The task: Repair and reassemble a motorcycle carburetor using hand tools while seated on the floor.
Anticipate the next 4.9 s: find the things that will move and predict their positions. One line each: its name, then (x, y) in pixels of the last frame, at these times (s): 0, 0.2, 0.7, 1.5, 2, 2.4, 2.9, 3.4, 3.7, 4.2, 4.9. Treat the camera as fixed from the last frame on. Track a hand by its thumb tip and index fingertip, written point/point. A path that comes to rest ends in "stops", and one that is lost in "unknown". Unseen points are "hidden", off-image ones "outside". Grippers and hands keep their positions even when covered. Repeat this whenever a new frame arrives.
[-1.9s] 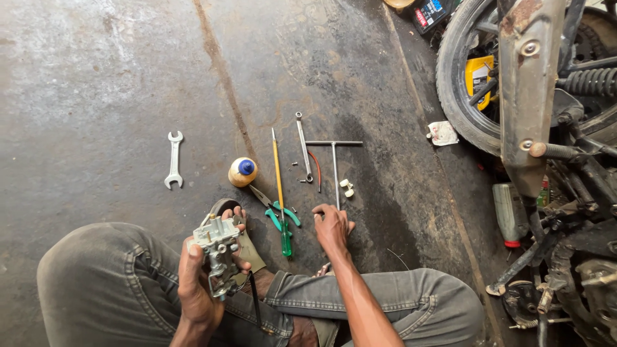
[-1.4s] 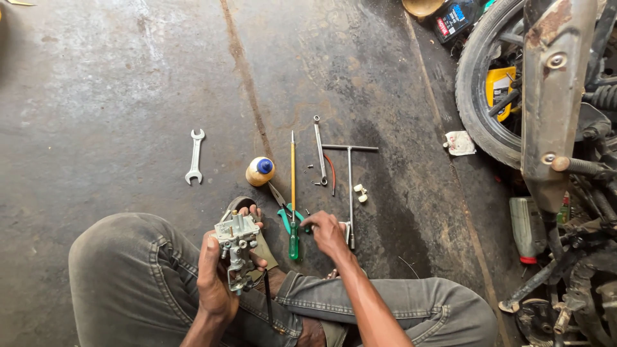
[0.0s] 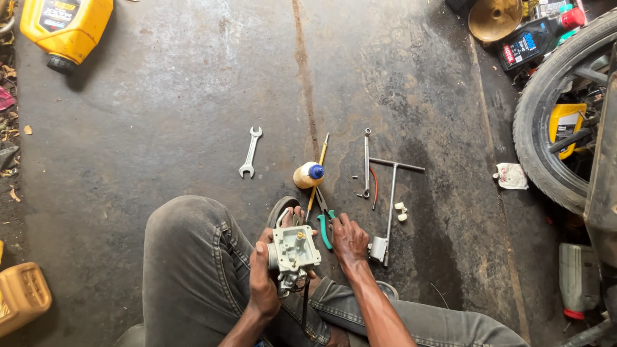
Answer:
left hand: (257, 240)/(291, 230) (262, 245)/(294, 238) (252, 239)/(287, 230) (258, 235)/(292, 228) (259, 234)/(291, 231) (259, 234)/(292, 232) (260, 233)/(293, 228) (259, 234)/(292, 227) (258, 234)/(293, 227) (258, 232)/(291, 228) (273, 240)/(297, 237)
right hand: (332, 226)/(336, 224) (330, 227)/(335, 225) (344, 223)/(348, 222) (353, 217)/(358, 210) (380, 211)/(382, 207) (395, 216)/(395, 208) (426, 222)/(424, 215) (395, 210)/(392, 206) (375, 205)/(375, 201) (358, 197)/(361, 192) (358, 195)/(360, 188)

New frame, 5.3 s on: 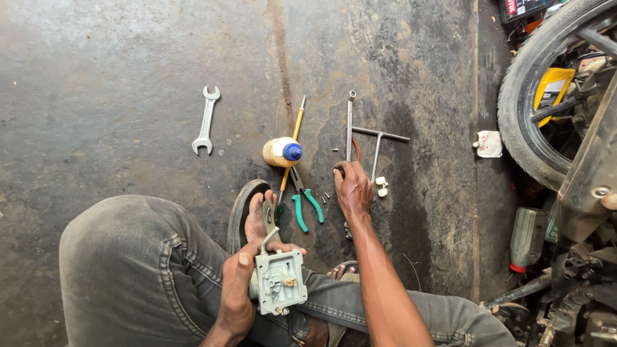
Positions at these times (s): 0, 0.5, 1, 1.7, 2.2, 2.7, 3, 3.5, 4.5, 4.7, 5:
silver carburetor body: (280, 281) (279, 288) (295, 334) outside (296, 346) outside outside outside (294, 339) (287, 329) (283, 327)
small metal screw: (336, 169) (332, 174) hidden hidden hidden hidden hidden hidden hidden hidden (348, 192)
left hand: (242, 250)/(284, 249) (243, 244)/(285, 248) (296, 296)/(302, 293) (304, 324)/(302, 323) (300, 318)/(298, 317) (304, 315)/(299, 316) (303, 316)/(300, 317) (304, 315)/(301, 313) (296, 293)/(295, 301) (288, 283)/(290, 292) (281, 279)/(284, 292)
right hand: (335, 171)/(339, 166) (333, 175)/(332, 175) (319, 311)/(318, 302) (315, 329)/(313, 320) (311, 323)/(312, 314) (312, 323)/(314, 310) (311, 323)/(312, 313) (310, 323)/(309, 309) (308, 306)/(308, 301) (345, 263)/(341, 262) (349, 194)/(352, 192)

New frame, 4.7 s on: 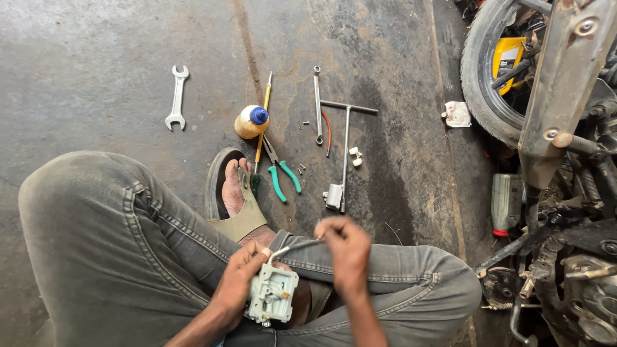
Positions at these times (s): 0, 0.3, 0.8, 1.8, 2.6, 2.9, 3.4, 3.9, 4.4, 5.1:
small metal screw: hidden (322, 165) (305, 164) hidden (318, 159) stops
right hand: (322, 228)/(319, 227) (323, 167)/(326, 165) (308, 167)/(312, 163) (295, 143)/(294, 145) (282, 254)/(279, 250) (285, 250)/(281, 246) (307, 175)/(309, 172) (310, 174)/(313, 174) (294, 221)/(292, 213) (285, 257)/(283, 251)

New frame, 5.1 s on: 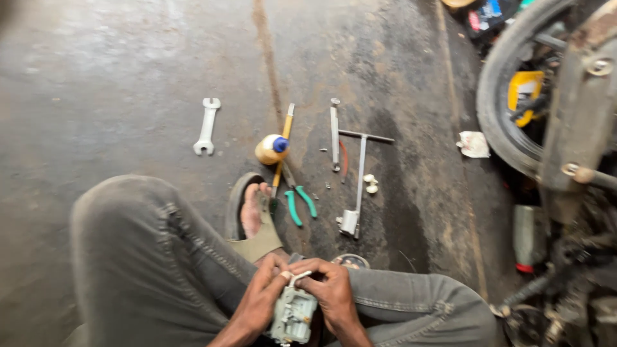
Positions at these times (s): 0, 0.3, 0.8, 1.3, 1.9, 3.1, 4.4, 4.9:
silver carburetor body: (294, 314) (289, 312) (287, 307) (282, 309) (245, 346) outside outside (284, 339)
small metal screw: hidden hidden hidden hidden outside outside (298, 201) (307, 190)
left hand: (287, 274)/(286, 277) (283, 273)/(281, 275) (279, 267)/(280, 272) (273, 265)/(282, 275) (243, 295)/(270, 304) (269, 318)/(298, 322) (252, 337)/(268, 346) (260, 294)/(276, 301)
right hand: (296, 282)/(294, 275) (293, 280)/(293, 273) (290, 275)/(285, 264) (296, 279)/(296, 272) outside (586, 270)/outside (299, 209)/(300, 201) (287, 218)/(286, 213)

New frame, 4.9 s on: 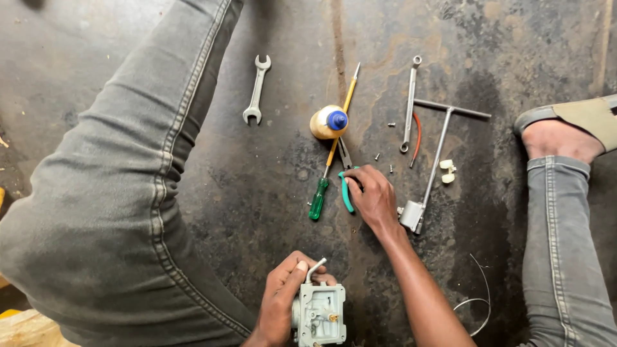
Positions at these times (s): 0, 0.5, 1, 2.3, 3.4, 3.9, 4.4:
right hand: (347, 179)/(347, 174) (335, 184)/(338, 174) (324, 191)/(329, 182) (338, 152)/(351, 135) unknown

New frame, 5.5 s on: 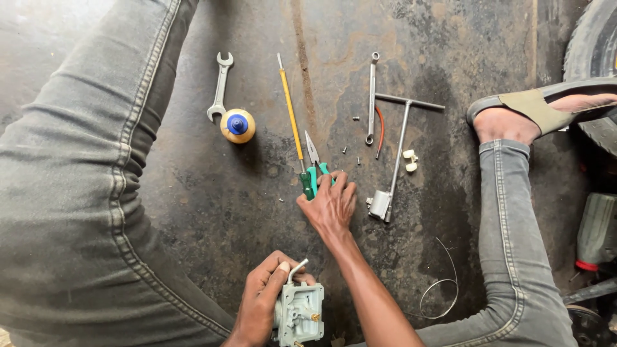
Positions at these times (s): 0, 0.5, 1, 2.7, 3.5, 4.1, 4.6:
silver carburetor body: (300, 313) (294, 307) (299, 317) (307, 276) (298, 279) stops
yellow screwdriver with green handle: (295, 130) (277, 109) (248, 108) stops
teal-handled needle-nose pliers: (317, 166) (282, 150) (266, 146) stops
tiny float needle valve: (281, 200) (281, 200) (281, 200) hidden (325, 250) (318, 261) (301, 281)
left hand: (285, 262)/(302, 272) (276, 258)/(293, 267) (286, 267)/(298, 278) (281, 222)/(302, 232) (253, 224)/(294, 234) (256, 226)/(293, 233) (263, 228)/(297, 236)
right hand: (305, 199)/(322, 184) (266, 177)/(281, 172) (291, 201)/(292, 196) outside (341, 262)/(337, 249) (330, 269)/(330, 257) (314, 285)/(312, 271)

